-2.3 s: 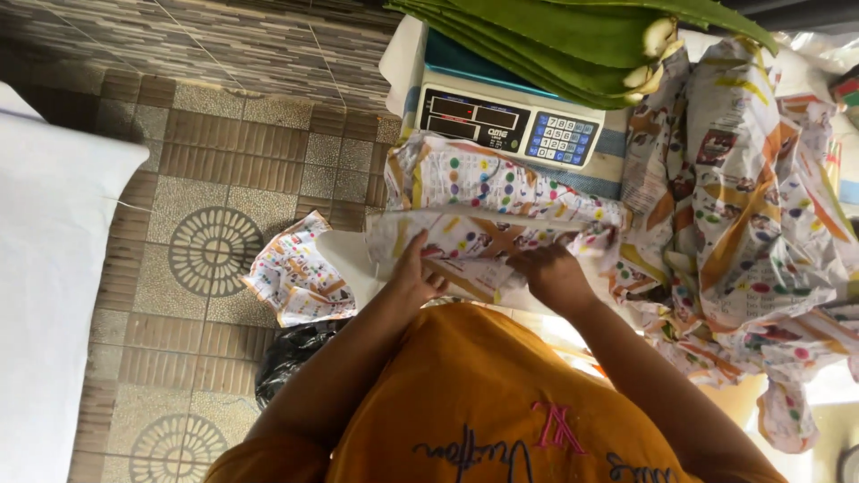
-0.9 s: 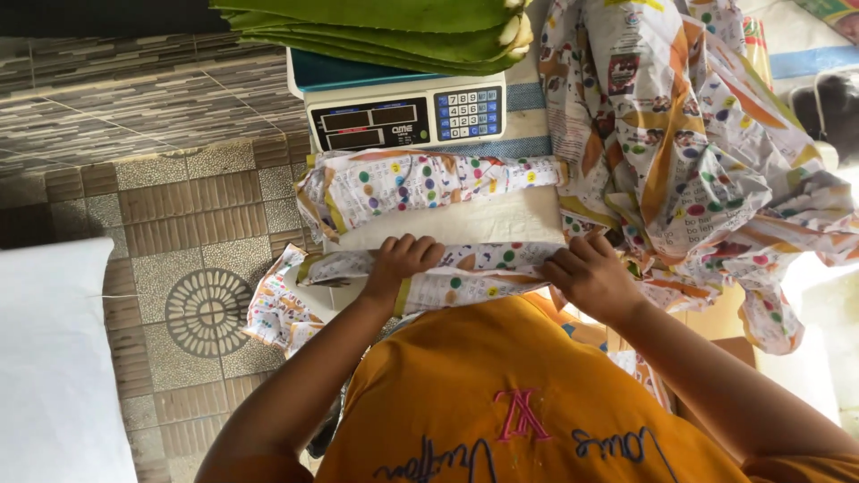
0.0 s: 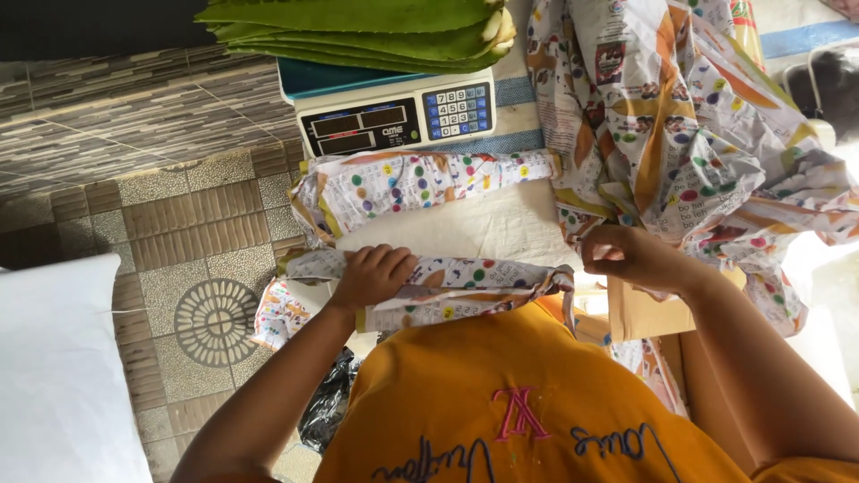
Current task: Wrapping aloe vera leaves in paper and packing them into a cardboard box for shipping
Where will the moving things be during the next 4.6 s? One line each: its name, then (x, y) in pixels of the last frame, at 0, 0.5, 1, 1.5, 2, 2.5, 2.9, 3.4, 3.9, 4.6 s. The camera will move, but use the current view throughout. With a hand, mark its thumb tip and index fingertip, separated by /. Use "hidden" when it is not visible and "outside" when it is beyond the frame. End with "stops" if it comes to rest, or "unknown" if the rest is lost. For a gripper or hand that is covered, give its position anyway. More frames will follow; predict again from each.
colorful printed wrapping paper: (450, 286) (455, 289) (452, 282) (459, 261) (425, 269) (428, 281) (425, 288) (417, 295) (418, 298) (429, 279)
left hand: (408, 263)/(410, 259) (409, 266)/(409, 264) (426, 251)/(419, 260) (447, 260)/(441, 240) (419, 316)/(423, 305) (427, 345)/(438, 330) (426, 365)/(436, 351) (423, 369)/(426, 365) (426, 378)/(426, 378) (443, 376)/(429, 372)
right hand: (584, 266)/(583, 266) (578, 276)/(572, 268) (556, 291)/(560, 284) (559, 293)/(553, 294) (454, 269)/(438, 235) (457, 229)/(436, 212) (451, 260)/(429, 231) (448, 256)/(415, 226) (449, 255)/(450, 244) (457, 160)/(450, 155)

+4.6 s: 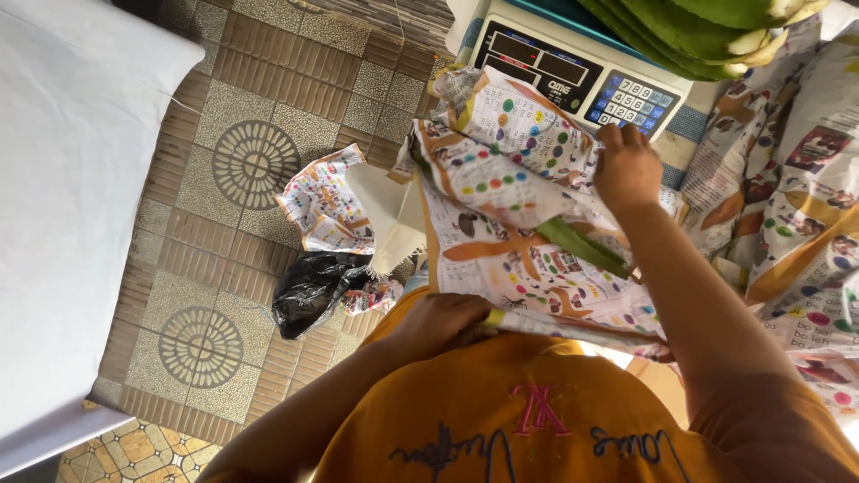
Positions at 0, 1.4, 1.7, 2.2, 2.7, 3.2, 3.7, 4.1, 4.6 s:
colorful printed wrapping paper: (517, 241) (518, 255) (526, 265) (533, 267) (525, 271) (524, 264) (516, 234) (552, 270) (593, 286)
aloe vera leaf: hidden (554, 203) (562, 204) (562, 204) (562, 204) (562, 204) (551, 216) (727, 218) outside
aloe vera leaf: (580, 247) (523, 219) (524, 238) (522, 243) (517, 243) (521, 242) (511, 240) (532, 230) (634, 264)
left hand: (497, 332)/(480, 320) (496, 199)/(518, 190) (498, 217)/(493, 220) (488, 229)/(486, 232) (487, 228)/(486, 229) (492, 226)/(489, 228) (491, 223)/(489, 226) (500, 204)/(499, 209) (529, 178)/(567, 220)
right hand: (601, 151)/(600, 142) (527, 240)/(535, 226) (592, 208)/(589, 199) (610, 193)/(606, 177) (594, 201)/(586, 190) (574, 215)/(567, 200) (533, 218)/(540, 218) (670, 228)/(654, 224) (731, 227)/(705, 220)

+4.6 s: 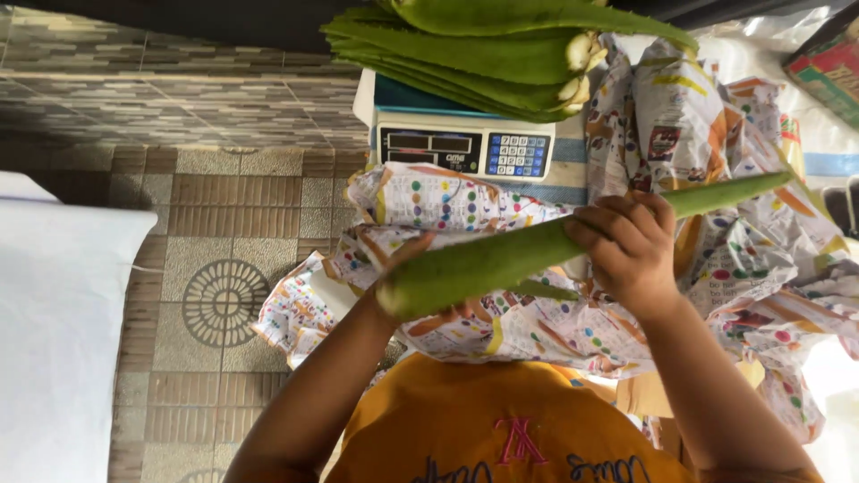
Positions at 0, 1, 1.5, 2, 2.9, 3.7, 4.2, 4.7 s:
colorful printed wrapping paper: (517, 315) (551, 315) (551, 315) (470, 301) (498, 290) (497, 320) (487, 253) (501, 236)
aloe vera leaf: (550, 244) (685, 200) (797, 175) (634, 228) (484, 288) hidden hidden hidden
left hand: (433, 245)/(481, 267) (433, 305)/(465, 265) (460, 300)/(495, 250) (442, 293)/(449, 234) (442, 185)/(437, 195) (428, 293)/(449, 288) (407, 275)/(417, 241) (425, 239)/(416, 206)
right hand: (582, 235)/(567, 235) (630, 201)/(644, 177) (673, 206)/(615, 162) (676, 230)/(675, 211) (464, 293)/(458, 296) (506, 389)/(501, 384) (540, 222)/(549, 207) (487, 313)/(496, 258)

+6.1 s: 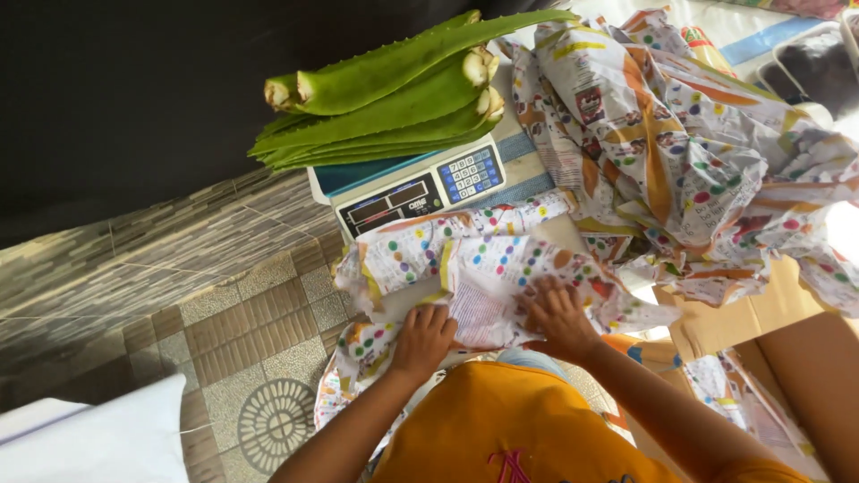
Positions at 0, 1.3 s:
colorful printed wrapping paper: (490, 295) (445, 317)
left hand: (462, 333)/(445, 331) (395, 333)/(407, 339)
right hand: (527, 352)/(517, 296) (513, 369)/(495, 352)

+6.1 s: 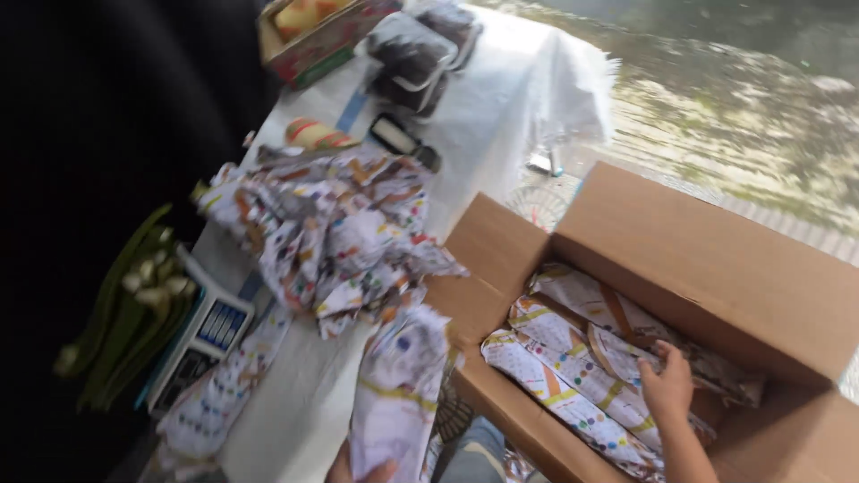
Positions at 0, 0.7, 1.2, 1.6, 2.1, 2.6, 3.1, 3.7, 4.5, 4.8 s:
colorful printed wrapping paper: (399, 396) outside (283, 421) (258, 426) (221, 416) (208, 425) (196, 417) (209, 395) (225, 391) (239, 385)
left hand: (391, 466)/(360, 409) outside (270, 450)/(262, 441) (229, 417)/(232, 411) (167, 419)/(175, 413) (151, 424)/(161, 416) (126, 407)/(124, 404) (197, 440)/(197, 434) (255, 437)/(254, 423) (304, 445)/(282, 413)
right hand: (641, 360)/(657, 350) (302, 472)/(326, 439) (323, 383)/(335, 376) (307, 419)/(287, 399) (285, 408)/(275, 414) (249, 408)/(234, 412) (257, 428)/(241, 431) (297, 408)/(273, 388) (292, 428)/(275, 401) (301, 383)/(287, 382)

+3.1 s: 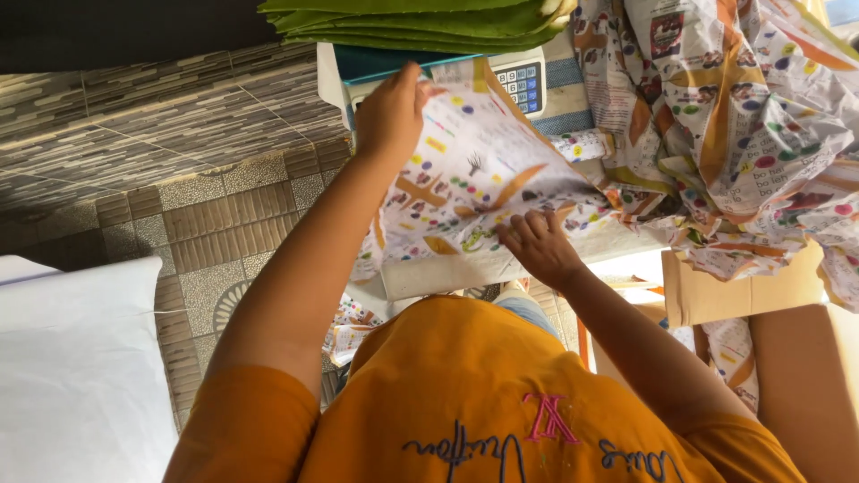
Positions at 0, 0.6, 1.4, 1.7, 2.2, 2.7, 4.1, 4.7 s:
colorful printed wrapping paper: (470, 174) (466, 155) (472, 161) (469, 163) (476, 167) (473, 140) (453, 144) (453, 144)
aloe vera leaf: hidden hidden hidden hidden hidden hidden (484, 239) (646, 139)
left hand: (416, 89)/(414, 82) (477, 205)/(485, 201) (489, 240)/(486, 224) (491, 275)/(486, 228) (516, 262)/(502, 236) (484, 243)/(486, 222) (378, 214)/(380, 197) (430, 214)/(438, 198)
right hand: (508, 237)/(502, 230) (512, 239)/(499, 199) (522, 260)/(511, 218) (573, 232)/(551, 216) (613, 229)/(617, 217) (632, 144)/(642, 115) (499, 230)/(497, 229) (627, 172)/(645, 154)

